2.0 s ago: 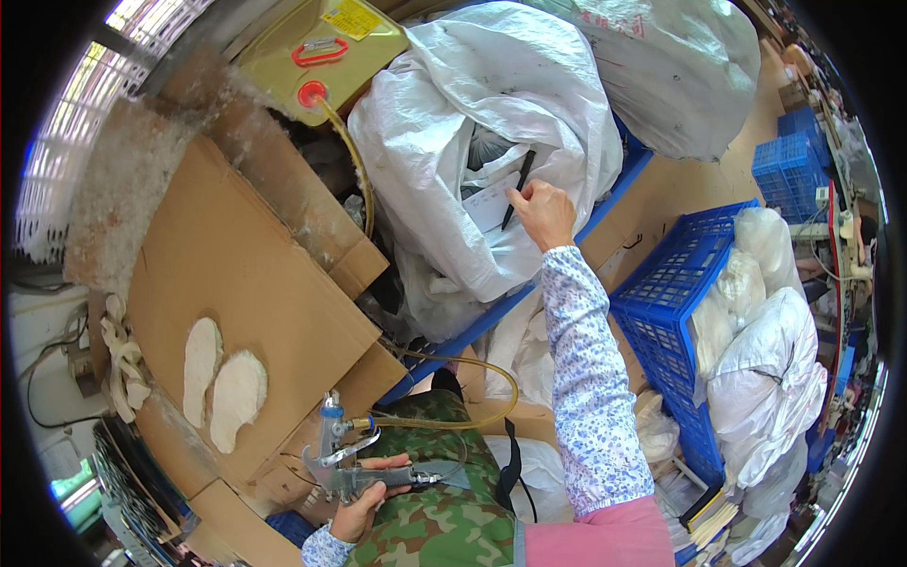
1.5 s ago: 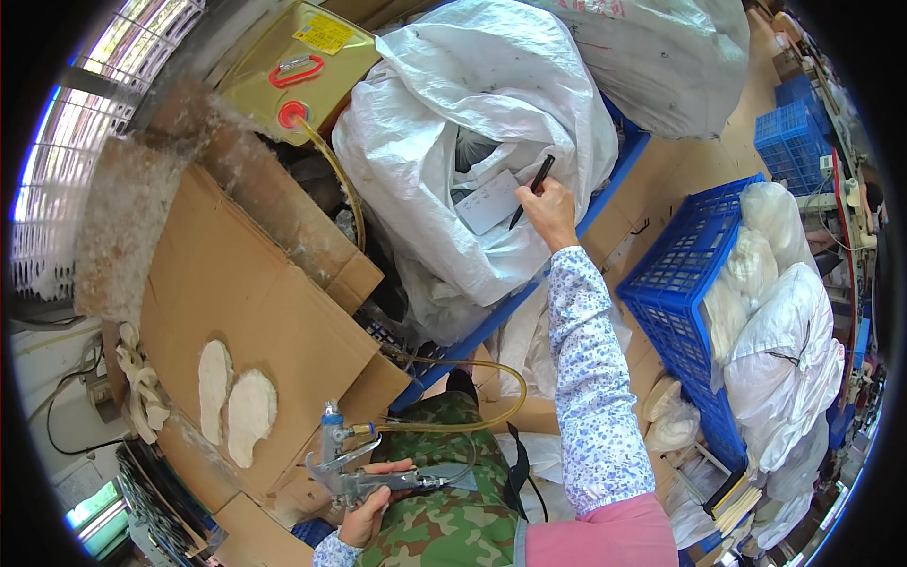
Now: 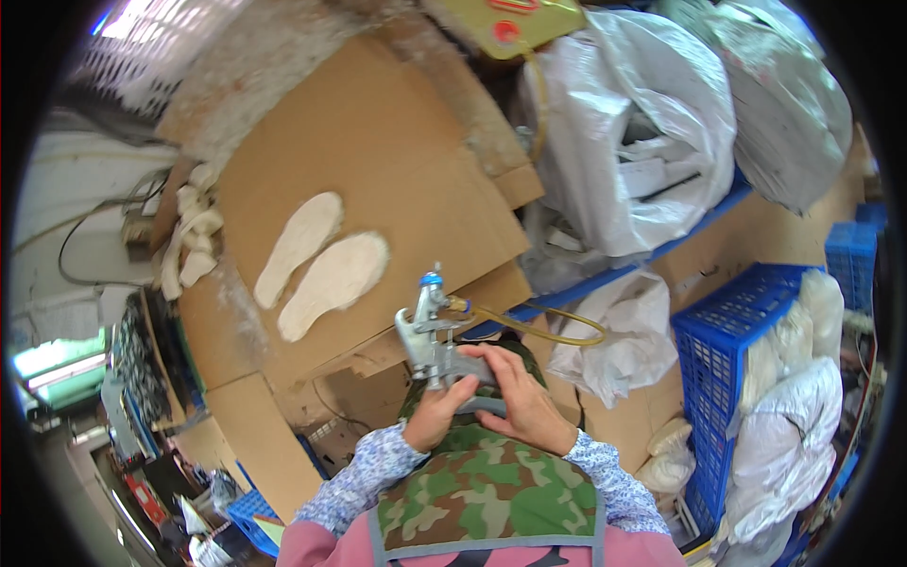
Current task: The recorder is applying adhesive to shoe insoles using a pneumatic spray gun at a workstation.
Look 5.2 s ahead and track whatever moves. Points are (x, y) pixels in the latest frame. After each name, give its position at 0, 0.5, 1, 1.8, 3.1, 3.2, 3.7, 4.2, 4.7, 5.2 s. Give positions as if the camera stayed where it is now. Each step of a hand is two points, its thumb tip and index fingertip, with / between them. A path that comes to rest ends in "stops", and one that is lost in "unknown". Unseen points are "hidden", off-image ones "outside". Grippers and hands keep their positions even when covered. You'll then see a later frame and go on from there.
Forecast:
metal spray gun with blue nozzle: (437, 347) (388, 349) (348, 382) (276, 333) (285, 320) (286, 316) (301, 287) (320, 254) (337, 248) (308, 275)
left hand: (470, 379)/(474, 354) (400, 411)/(403, 379) (287, 359)/(292, 353) (274, 312)/(275, 307) (290, 305)/(280, 291) (289, 305)/(280, 290) (288, 308)/(279, 291) stops
right hand: (484, 412)/(487, 346) (417, 391)/(401, 340) (374, 424)/(346, 379) (294, 372)/(270, 330) (290, 346)/(288, 323) (291, 343)/(289, 320) (304, 320)/(304, 297) (321, 292)/(324, 273) (338, 286)/(342, 269) (311, 306)/(310, 290)

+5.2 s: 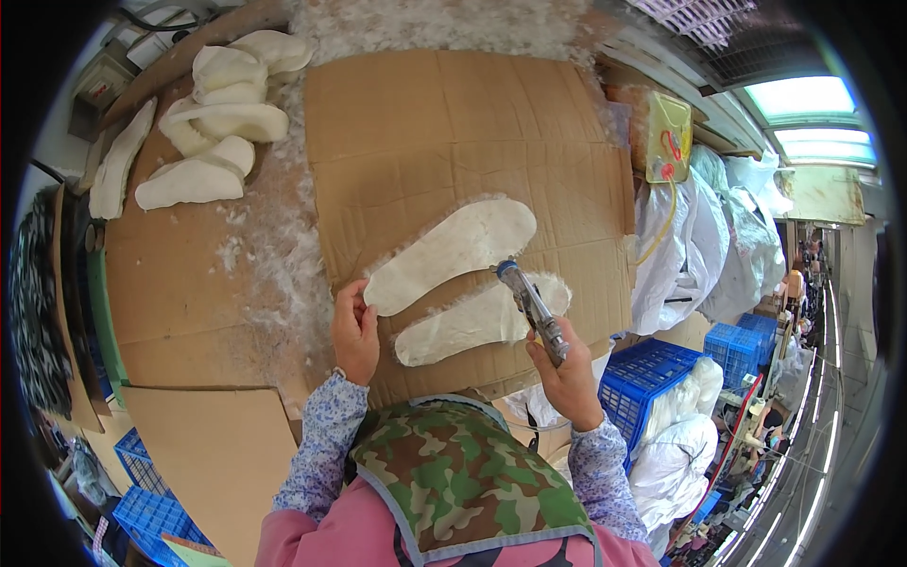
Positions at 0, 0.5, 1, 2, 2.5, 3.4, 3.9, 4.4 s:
metal spray gun with blue nozzle: (531, 308) (481, 331) (440, 358) (524, 283) (570, 268) (612, 306) (588, 295) hidden
white shoe insole: (449, 254) (440, 253) (436, 253) (442, 248) (445, 247) outside (133, 452) (144, 449)
left hand: (369, 308)/(363, 284) (370, 307)/(363, 282) (369, 306)/(359, 283) (367, 307)/(362, 284) (364, 309)/(359, 286) (188, 484)/(157, 450) (168, 479)/(160, 476) (180, 491)/(176, 487)
right hand: (532, 345)/(536, 327) (494, 368)/(497, 341) (481, 397)/(459, 355) (527, 320)/(531, 300) (559, 301)/(562, 294) (604, 323)/(601, 316) (547, 249)/(550, 239) (481, 223)/(484, 214)

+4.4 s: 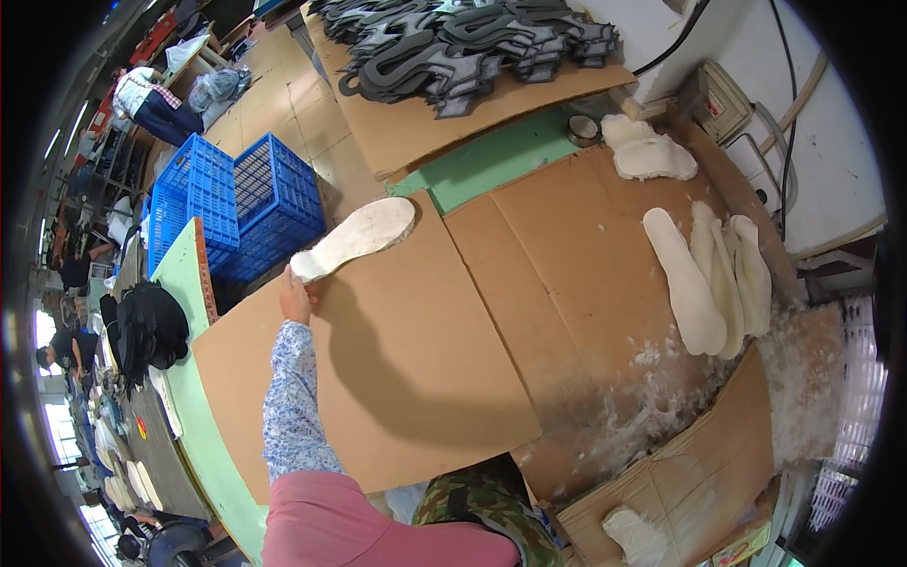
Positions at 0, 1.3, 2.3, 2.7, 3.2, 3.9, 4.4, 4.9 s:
metal spray gun with blue nozzle: hidden outside hidden hidden hidden hidden hidden (674, 563)
white shoe insole: (354, 238) (334, 243) (372, 260) (366, 260) (380, 236) stops
left hand: (292, 274)/(290, 264) (301, 284)/(305, 280) (326, 327)/(317, 313) (320, 330)/(308, 313) (283, 318)/(287, 314) (385, 251)/(382, 266) (562, 174)/(566, 148) (561, 140)/(566, 126)
right hand: (675, 494)/(677, 489) outside (484, 267)/(485, 269) (411, 206)/(417, 208) (443, 210)/(449, 209) (490, 206)/(483, 210) (508, 299)/(515, 292) (551, 430)/(555, 423)

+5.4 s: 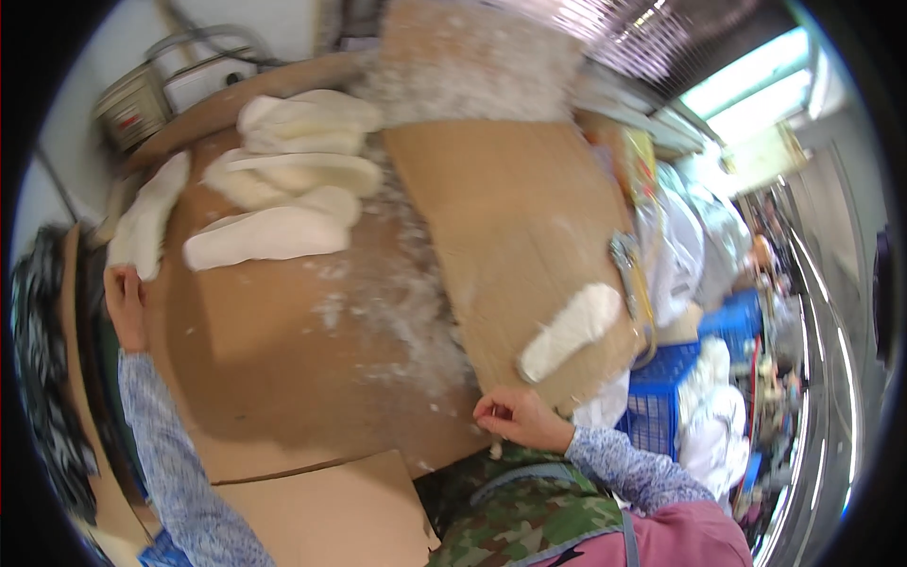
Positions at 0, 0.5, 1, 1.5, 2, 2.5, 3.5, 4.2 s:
metal spray gun with blue nozzle: (624, 266) (624, 266) (620, 265) (667, 263) (615, 378) (596, 398) (644, 350) (661, 336)
left hand: (125, 275)/(129, 281) (470, 370)/(477, 379) (478, 370)/(485, 380) (497, 383)/(486, 367) (495, 378)/(482, 365) (494, 376)/(478, 362) (496, 383)/(497, 355) (495, 384)/(495, 355)
right hand: (483, 421)/(482, 415) (628, 284)/(633, 278) (611, 287)/(624, 261) (649, 284)/(646, 275) (610, 409)/(601, 378) (600, 418)/(590, 398) (633, 380)/(635, 365) (647, 366)/(650, 353)

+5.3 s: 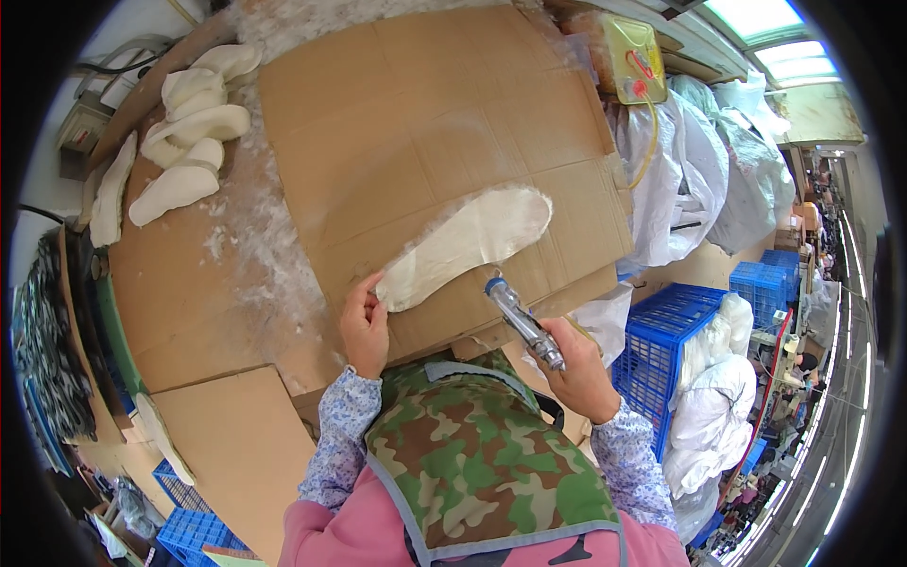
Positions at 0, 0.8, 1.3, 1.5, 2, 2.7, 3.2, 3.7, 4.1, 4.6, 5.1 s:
metal spray gun with blue nozzle: (522, 320) (613, 258) (562, 176) (560, 175) (560, 175) (560, 175) (560, 175) (560, 175) (560, 175) (560, 175) (625, 187)
white shoe insole: (465, 247) (460, 230) (372, 342) (290, 418) (194, 441) (181, 439) stops
white shoe insole: (173, 193) (173, 193) (173, 193) (173, 193) (173, 193) (173, 193) (171, 195) (161, 213) (378, 200) (459, 225) (458, 226)
left hand: (381, 307)/(377, 279) (381, 296)/(376, 268) (310, 410)/(286, 360) (257, 478)/(225, 436) (222, 495)/(207, 486) (215, 495)/(210, 500) (156, 211)/(146, 190) (139, 232)/(130, 217) (282, 277)/(261, 228) (358, 278)/(344, 256) (373, 273)/(365, 254)
right hand: (536, 353)/(540, 328) (607, 294)/(615, 259) (552, 199)/(574, 165) (421, 257)/(417, 239) (190, 358)/(192, 359) (170, 347)/(171, 346) (246, 304)/(246, 294) (211, 181)/(223, 176) (483, 147)/(482, 134) (569, 221)/(584, 191) (613, 218)/(625, 199)

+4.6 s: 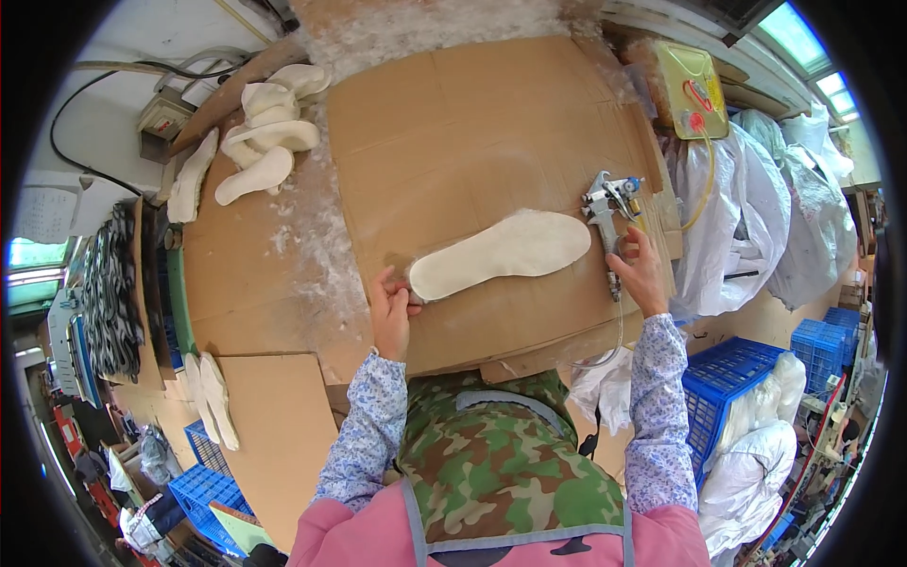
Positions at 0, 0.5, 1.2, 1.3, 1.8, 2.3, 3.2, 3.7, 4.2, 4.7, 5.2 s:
metal spray gun with blue nozzle: (605, 220) (664, 226) (457, 326) (450, 331) (431, 343) (465, 323) (546, 301) (598, 294) (569, 318) (522, 351) (614, 317)
left hand: (402, 289)/(392, 268) (417, 287)/(412, 269) (426, 295)/(419, 278) (427, 295)/(420, 279) (426, 297)/(419, 274) (422, 299)/(421, 268) (418, 301)/(420, 269) (417, 300)/(417, 269) (416, 299)/(413, 268) (415, 297)/(413, 268) (408, 294)/(402, 263)
right hand: (614, 259)/(633, 229) (656, 259)/(672, 240) (511, 378)/(496, 326) (506, 384)/(486, 333) (491, 388)/(471, 346) (503, 369)/(504, 336) (565, 349)/(572, 325) (599, 339)/(610, 320) (577, 361)/(587, 337) (545, 391)/(548, 359) (612, 357)/(621, 333)

